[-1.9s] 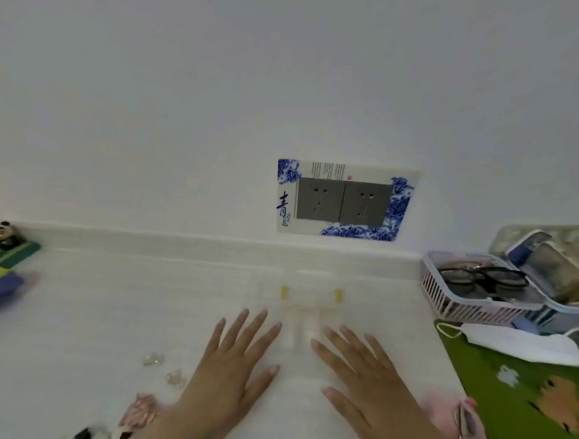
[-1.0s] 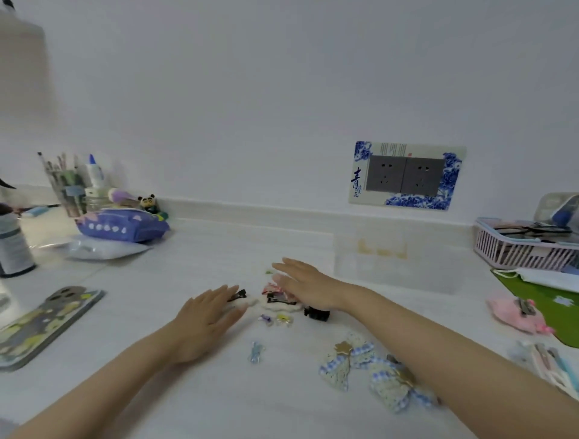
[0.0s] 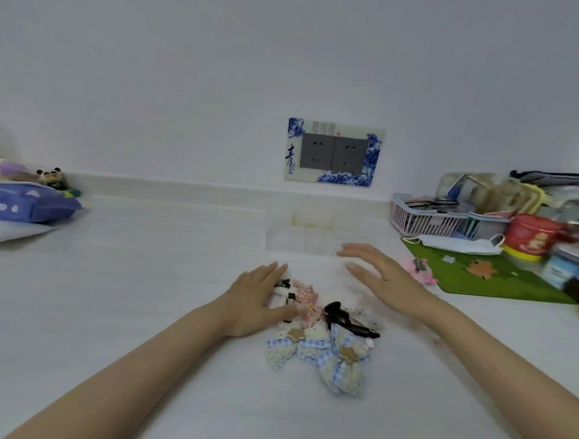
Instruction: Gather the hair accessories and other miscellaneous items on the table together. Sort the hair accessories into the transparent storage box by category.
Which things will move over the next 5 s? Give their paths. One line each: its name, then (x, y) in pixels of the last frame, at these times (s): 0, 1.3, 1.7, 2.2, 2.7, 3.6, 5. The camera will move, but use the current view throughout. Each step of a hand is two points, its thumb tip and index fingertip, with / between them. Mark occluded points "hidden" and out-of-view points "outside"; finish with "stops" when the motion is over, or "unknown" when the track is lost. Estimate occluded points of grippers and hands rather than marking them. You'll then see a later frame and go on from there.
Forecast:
blue gingham lace bow with star: (297, 343) (319, 342) (313, 351) (338, 264) (376, 203) (369, 230) (376, 239)
blue gingham lace bow with star: (345, 360) (339, 355) (334, 349) (321, 341) (321, 341) (321, 341) (331, 351)
pink plush hair clip: (419, 271) (352, 275) stops
white plush hair clip: (283, 286) (292, 277) stops
pink floral bow clip: (308, 303) (319, 285) stops
black claw clip: (336, 314) (326, 305) stops
left hand: (303, 308)/(290, 264) (353, 361)/(322, 282) (321, 365)/(310, 320) (341, 270)/(335, 252) (330, 230)/(327, 224) (328, 238)/(327, 236) (346, 362)/(335, 326)
right hand: (350, 264)/(334, 254) (330, 312)/(327, 281) (347, 364)/(342, 337) (340, 258)/(336, 248) (375, 196)/(373, 197) (368, 220)/(361, 232) (338, 345)/(339, 332)

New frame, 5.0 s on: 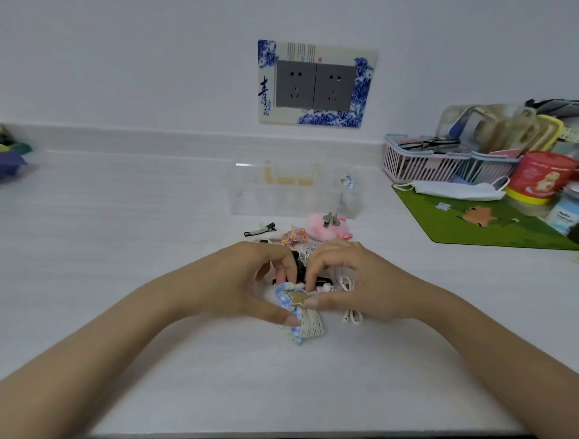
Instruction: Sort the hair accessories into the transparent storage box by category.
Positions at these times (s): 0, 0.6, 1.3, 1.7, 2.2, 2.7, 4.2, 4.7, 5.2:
blue gingham lace bow with star: (300, 310) (300, 300) (360, 166) (350, 180) stops
pink plush hair clip: (328, 226) (328, 226) (328, 226) (328, 226) (328, 226) (328, 225) (240, 193) (241, 184) (241, 184)
white plush hair clip: (260, 233) (260, 233) (260, 233) (260, 233) (260, 233) (260, 233) (260, 233) (263, 230) (285, 203)
left hand: (305, 326)/(296, 286) (305, 285)/(292, 268) (330, 173)/(332, 168) (318, 201)/(316, 180) (317, 204)/(318, 178) (333, 234)/(340, 216) (224, 196)/(225, 168) (258, 241)/(262, 230) (274, 205)/(279, 200)
right hand: (300, 306)/(304, 291) (297, 305)/(299, 285) (361, 177)/(365, 152) (345, 183)/(342, 175) (341, 178)/(337, 182) (346, 227)/(338, 220) (234, 177)/(236, 170) (285, 222)/(277, 216) (294, 199)/(292, 183)

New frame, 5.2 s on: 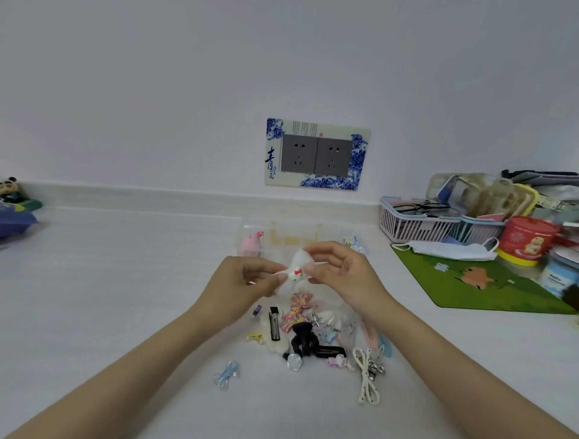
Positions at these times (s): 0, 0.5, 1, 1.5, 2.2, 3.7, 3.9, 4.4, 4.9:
white plush hair clip: (297, 272) (340, 226) (335, 256) (335, 256) hidden hidden hidden hidden hidden
white plush hair clip: (274, 327) (274, 327) (274, 327) (274, 327) (274, 327) (274, 327) (282, 315) (304, 280) (335, 232)
pink floral bow clip: (297, 310) (297, 310) (297, 310) (304, 304) (319, 259) (330, 243) (330, 244) (330, 244) hidden
left hand: (286, 274)/(291, 270) (307, 275)/(304, 246) (304, 274)/(309, 249) (312, 318)/(297, 306) (327, 271)/(319, 258) (291, 289)/(287, 276) (291, 320)/(286, 300) (300, 285)/(302, 289) (302, 265)/(299, 250)
right hand: (305, 267)/(302, 251) (343, 212)/(342, 206) (332, 230)/(325, 231) (316, 278)/(308, 289) (322, 260)/(323, 245) (340, 241)/(327, 251) (312, 283)/(303, 285) (314, 278)/(306, 266) (344, 216)/(343, 213)

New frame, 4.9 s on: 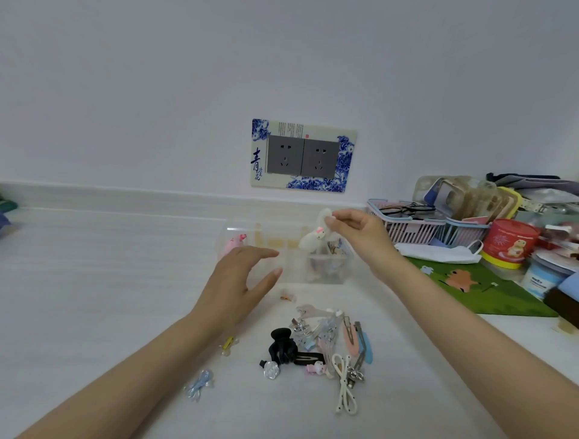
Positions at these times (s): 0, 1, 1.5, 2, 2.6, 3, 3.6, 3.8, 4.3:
white plush hair clip: (318, 234) (316, 251) stops
black claw clip: (282, 347) (282, 347) (290, 317) (283, 276) (296, 248) (295, 257) stops
tiny green clip: hidden hidden hidden hidden hidden hidden (288, 282) (306, 242) hidden
left hand: (282, 269)/(281, 253) (290, 292)/(288, 285) (298, 335)/(293, 312) (285, 275)/(273, 274) (271, 290)/(268, 253) (267, 287)/(267, 273) (282, 280)/(284, 287) (284, 279)/(288, 272) (287, 302)/(284, 299)
right hand: (327, 218)/(326, 215) (321, 239)/(310, 246) (307, 295)/(299, 288) (293, 288)/(289, 274) (296, 246)/(289, 245) (300, 257)/(291, 254) (285, 288)/(283, 277) (302, 246)/(301, 238) (321, 269)/(317, 264)

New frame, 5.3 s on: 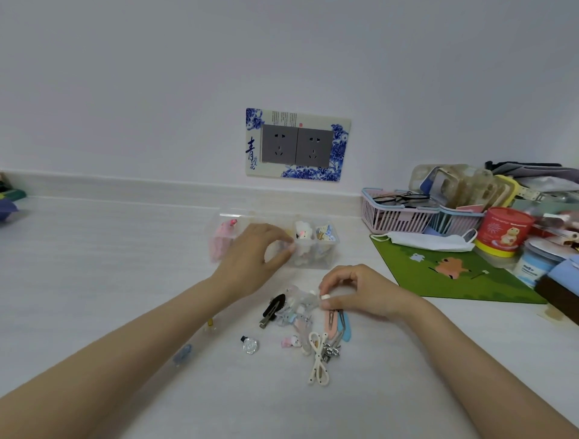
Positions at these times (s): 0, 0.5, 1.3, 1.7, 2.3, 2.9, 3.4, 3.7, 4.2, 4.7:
translucent pale blue clip: (312, 300) (289, 265) (262, 226) hidden hidden hidden hidden hidden hidden hidden
translucent pale pink clip: (297, 293) (297, 293) (297, 293) (297, 293) (292, 287) (278, 215) (271, 223) (267, 231) hidden hidden
tiny purple clip: (225, 294) (225, 294) (225, 294) (225, 294) (225, 294) (225, 294) (225, 294) (225, 294) (230, 286) (234, 278)
left hand: (296, 247)/(293, 241) (289, 265)/(291, 270) (222, 250)/(226, 224) (230, 258)/(237, 230) (248, 262)/(249, 233) (238, 262)/(243, 231) (238, 261)/(243, 230) (239, 261)/(243, 230) (229, 289)/(229, 276) (234, 277)/(237, 276)
right hand: (318, 306)/(319, 296) (297, 270)/(299, 258) (260, 214)/(265, 214) (268, 221)/(269, 222) (298, 290)/(299, 287) (278, 203)/(277, 202) (262, 206)/(269, 208) (255, 213)/(259, 216) (252, 253)/(249, 253) (297, 283)/(289, 279)

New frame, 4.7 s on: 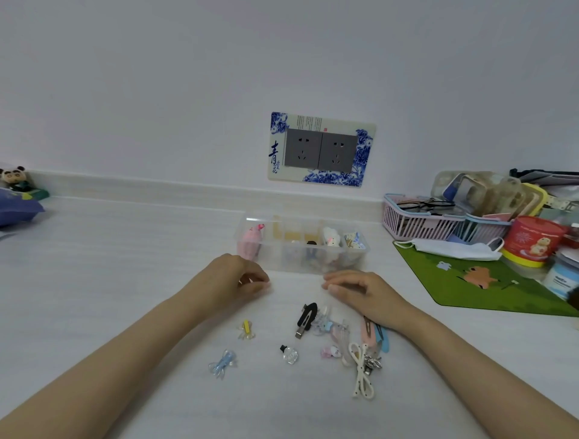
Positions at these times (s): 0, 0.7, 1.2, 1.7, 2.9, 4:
tiny purple clip: (266, 284) (312, 247) hidden hidden hidden hidden
tiny yellow clip: (247, 329) (247, 329) (246, 328) (267, 294) (290, 262) hidden
flat black hair clip: (307, 320) (307, 320) (304, 323) (307, 264) (289, 245) (289, 245)
translucent clip with blue star: (326, 325) (326, 325) (326, 325) (326, 325) (321, 320) (312, 246)
left hand: (266, 284)/(268, 282) (313, 251)/(310, 242) (258, 345)/(258, 321) (274, 302)/(273, 294) (293, 268)/(298, 261) (264, 288)/(271, 280)
right hand: (329, 291)/(319, 286) (324, 292)/(317, 289) (300, 308)/(310, 309) (316, 250)/(313, 251) (326, 313)/(323, 307) (321, 244)/(321, 246)

